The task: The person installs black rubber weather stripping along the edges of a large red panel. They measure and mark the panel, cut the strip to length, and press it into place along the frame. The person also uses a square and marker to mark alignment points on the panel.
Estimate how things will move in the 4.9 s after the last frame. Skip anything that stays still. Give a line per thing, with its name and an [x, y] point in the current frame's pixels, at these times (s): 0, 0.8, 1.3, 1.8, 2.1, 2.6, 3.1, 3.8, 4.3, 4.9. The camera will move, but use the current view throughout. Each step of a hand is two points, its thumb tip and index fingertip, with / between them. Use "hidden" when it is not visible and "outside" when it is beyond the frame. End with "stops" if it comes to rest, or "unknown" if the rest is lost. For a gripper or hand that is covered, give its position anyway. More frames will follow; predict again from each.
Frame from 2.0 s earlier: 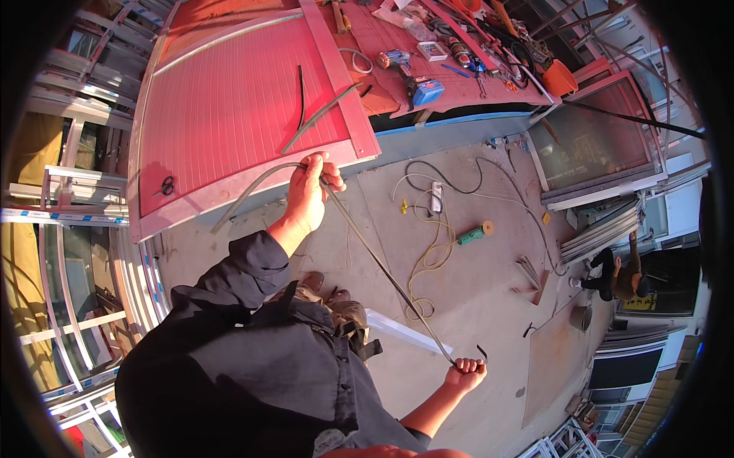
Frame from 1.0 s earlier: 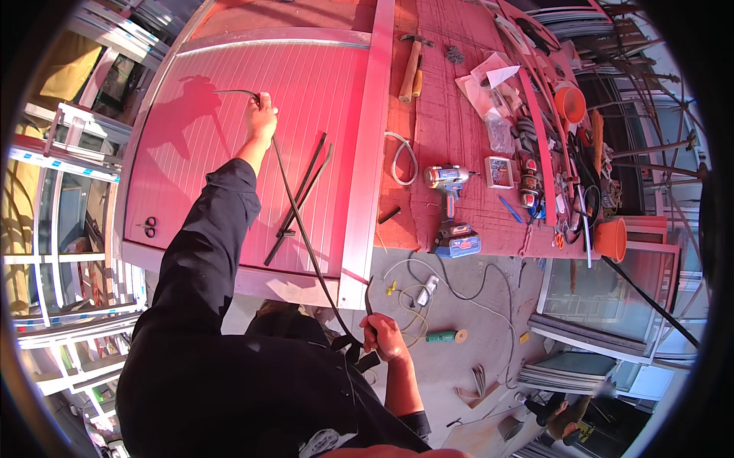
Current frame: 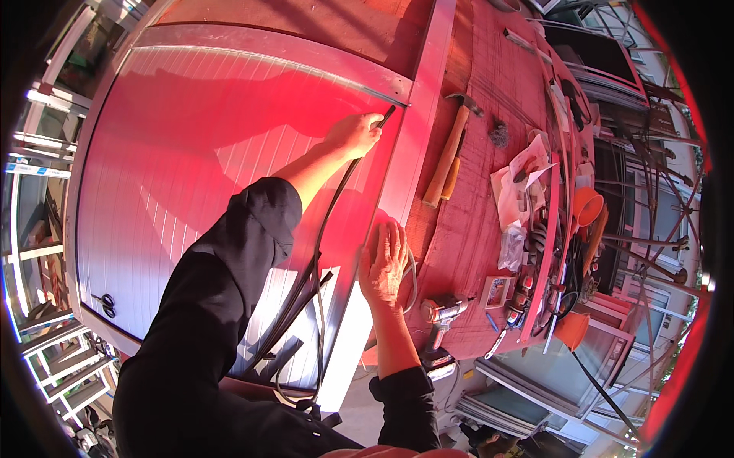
long black rubber strip: [318, 246] [337, 238] [326, 236] [343, 248] [346, 282] [325, 323] [331, 308] [345, 290] [344, 272] [342, 305]
left hand: [377, 130]/[378, 121] [393, 122]/[402, 111] [401, 128]/[397, 125] [387, 179]/[382, 185] [370, 215]/[365, 210] [348, 257]/[347, 238] [347, 261]/[349, 246] [357, 246]/[355, 227] [353, 231]/[353, 208] [306, 319]/[310, 304]
right hand: [366, 249]/[386, 224] [360, 203]/[386, 176] [358, 204]/[386, 177] [357, 225]/[367, 208] [344, 294]/[327, 295] [320, 359]/[320, 357] [348, 311]/[370, 296] [339, 313]/[368, 295] [337, 313]/[365, 295] [410, 347]/[412, 343]

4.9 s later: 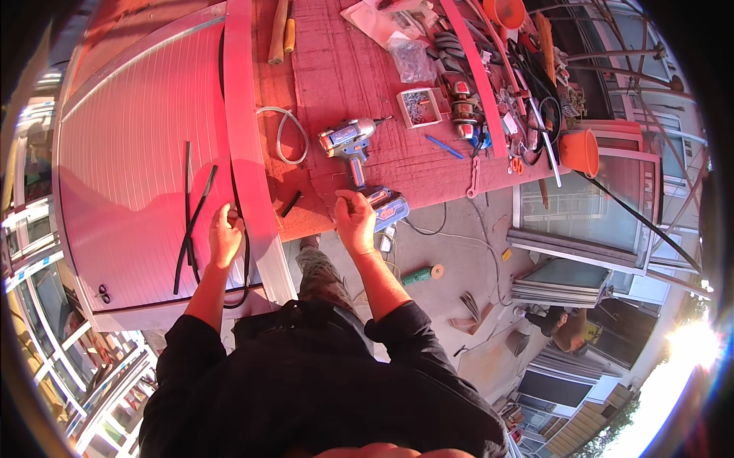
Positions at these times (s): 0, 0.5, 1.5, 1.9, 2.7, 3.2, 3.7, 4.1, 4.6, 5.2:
long black rubber strip: [233, 177] [234, 186] [229, 189] [229, 189] [229, 189] [242, 200] [240, 194] [237, 195] [226, 179] [231, 187]
black-handled scissors: [103, 294] [103, 294] [103, 294] [111, 283] [235, 286] [297, 257] [304, 278] [287, 281] [285, 279] [303, 256]
bunch of black rubber offcuts: [190, 223] [190, 223] [190, 223] [190, 223] [190, 223] [190, 223] [190, 223] [190, 223] [190, 223] [196, 200]
left hand: [236, 221]/[233, 204] [250, 252]/[241, 249] [120, 285]/[108, 291] [113, 283]/[109, 284] [242, 279]/[237, 272] [260, 279]/[255, 277] [268, 286]/[271, 286] [269, 286]/[274, 283] [252, 281]/[257, 280] [200, 206]/[188, 195]
right hand: [342, 201]/[342, 196] [430, 179]/[429, 174] [303, 248]/[303, 244] [297, 247]/[297, 244] [249, 280]/[244, 285] [304, 263]/[303, 257] [303, 282]/[317, 276] [292, 283]/[304, 279] [287, 280]/[299, 281] [301, 259]/[307, 266]

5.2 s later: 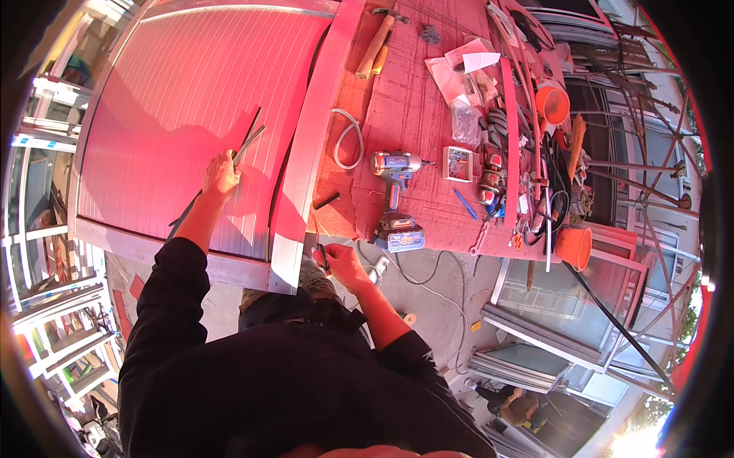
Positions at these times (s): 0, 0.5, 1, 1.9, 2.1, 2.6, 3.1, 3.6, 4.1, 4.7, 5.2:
long black rubber strip: [294, 132] [294, 132] [294, 132] [294, 132] [294, 132] [287, 163] [284, 180] [278, 181] [281, 178] [289, 156] [287, 160]
black-handled scissors: [320, 250] [384, 200] [462, 177] [431, 177] [434, 181] [417, 184] [417, 191] stops
bunch of black rubber offcuts: [235, 160] [370, 174] [465, 165] [449, 180] stops
left hand: [235, 168]/[229, 153] [371, 183]/[373, 169] [396, 202]/[402, 180] [162, 255]/[162, 252] [174, 244]/[173, 239] [269, 227]/[276, 218] [263, 246]/[272, 239] [271, 250]/[274, 241] [273, 257]/[275, 243] [277, 220]/[282, 205] [273, 233]/[281, 211]
right hand: [315, 252]/[316, 262] [379, 212]/[364, 204] [458, 176]/[461, 178] [424, 183]/[432, 185] [418, 189]/[425, 195] [403, 202]/[405, 198] [302, 247]/[308, 246] [306, 246]/[305, 255] stops

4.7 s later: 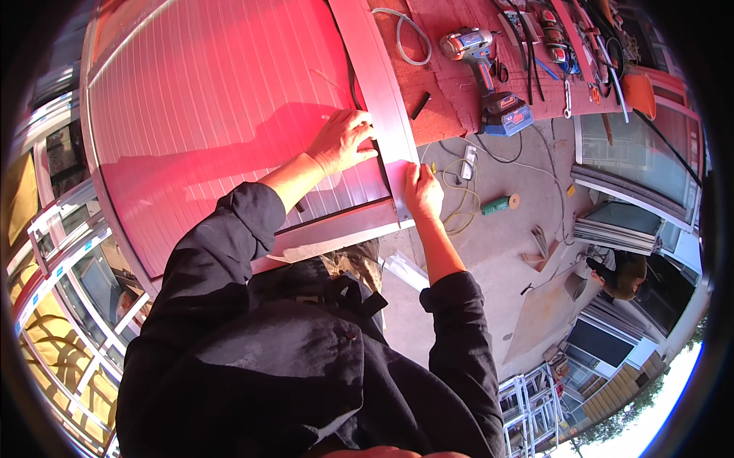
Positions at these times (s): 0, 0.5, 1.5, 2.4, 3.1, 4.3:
long black rubber strip: [351, 78] [352, 83] [351, 74] [338, 47] [320, 43] [332, 30]
blue pen-like tool: [547, 69] [547, 69] [547, 69] [547, 69] [547, 69] [320, 29]
left hand: [371, 151]/[371, 133] [373, 167]/[373, 140] [360, 114]/[356, 108] [372, 83]/[341, 61] [363, 75]/[334, 64] [324, 23]/[331, 24]
right hand: [413, 164]/[414, 175] [411, 164]/[412, 175] [411, 167]/[411, 177] [403, 168]/[407, 179] [538, 107]/[537, 104] [380, 81]/[389, 57]

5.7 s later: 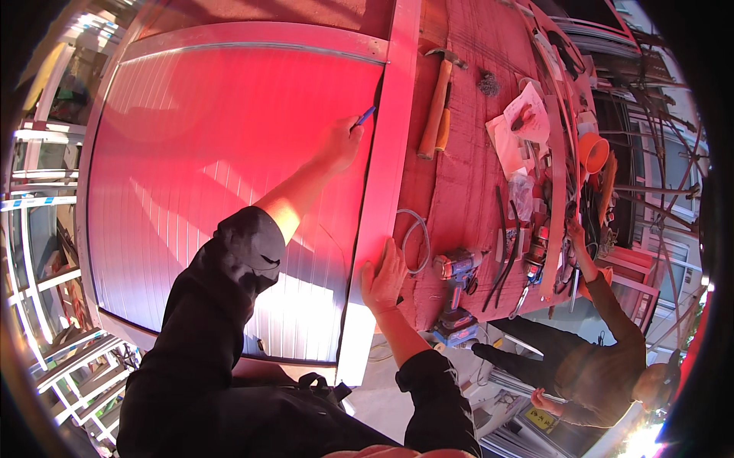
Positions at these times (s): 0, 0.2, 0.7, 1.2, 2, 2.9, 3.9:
long black rubber strip: [366, 183] [368, 173] [371, 170] [369, 172] [375, 161] [360, 215] [351, 263]
blue pen-like tool: [362, 118] [365, 102] [373, 105] [376, 125] [384, 90] [360, 218] [332, 303]
left hand: [362, 126]/[361, 131] [357, 103]/[354, 101] [362, 102]/[357, 102] [363, 121]/[356, 121] [369, 86]/[362, 88] [342, 225]/[340, 221] [324, 336]/[327, 329]
right hand: [369, 264]/[392, 240] [372, 243]/[397, 218] [382, 185]/[407, 167] [384, 185]/[410, 167] [384, 188]/[409, 171] [386, 174]/[410, 161] [362, 322]/[363, 320]

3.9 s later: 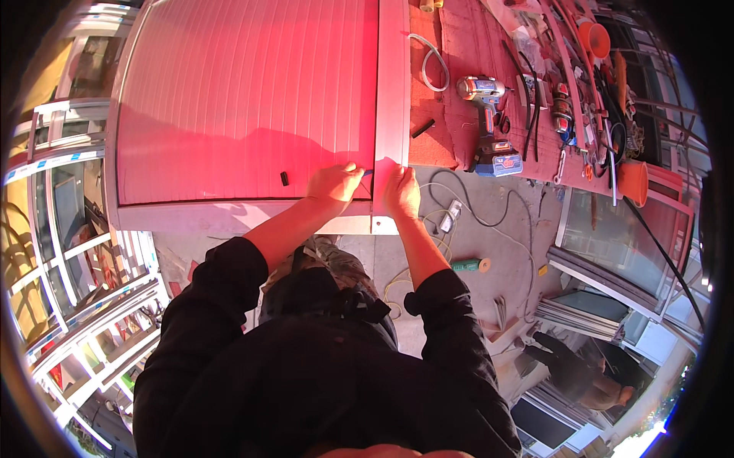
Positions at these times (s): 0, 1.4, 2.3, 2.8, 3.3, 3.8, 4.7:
blue pen-like tool: [365, 173] [278, 192] [154, 200] [151, 205] [156, 210] [161, 209] [258, 173]
left hand: [356, 179]/[359, 172] [271, 189]/[265, 188] [149, 200]/[153, 199] [150, 210]/[152, 204] [156, 214]/[158, 207] [160, 214]/[161, 207] [259, 173]/[265, 173]
right hand: [397, 165]/[399, 174] [399, 159]/[399, 169] [363, 174]/[370, 163] [276, 230]/[284, 192] [284, 226]/[295, 187] [280, 228]/[294, 189] [261, 197]/[267, 204]

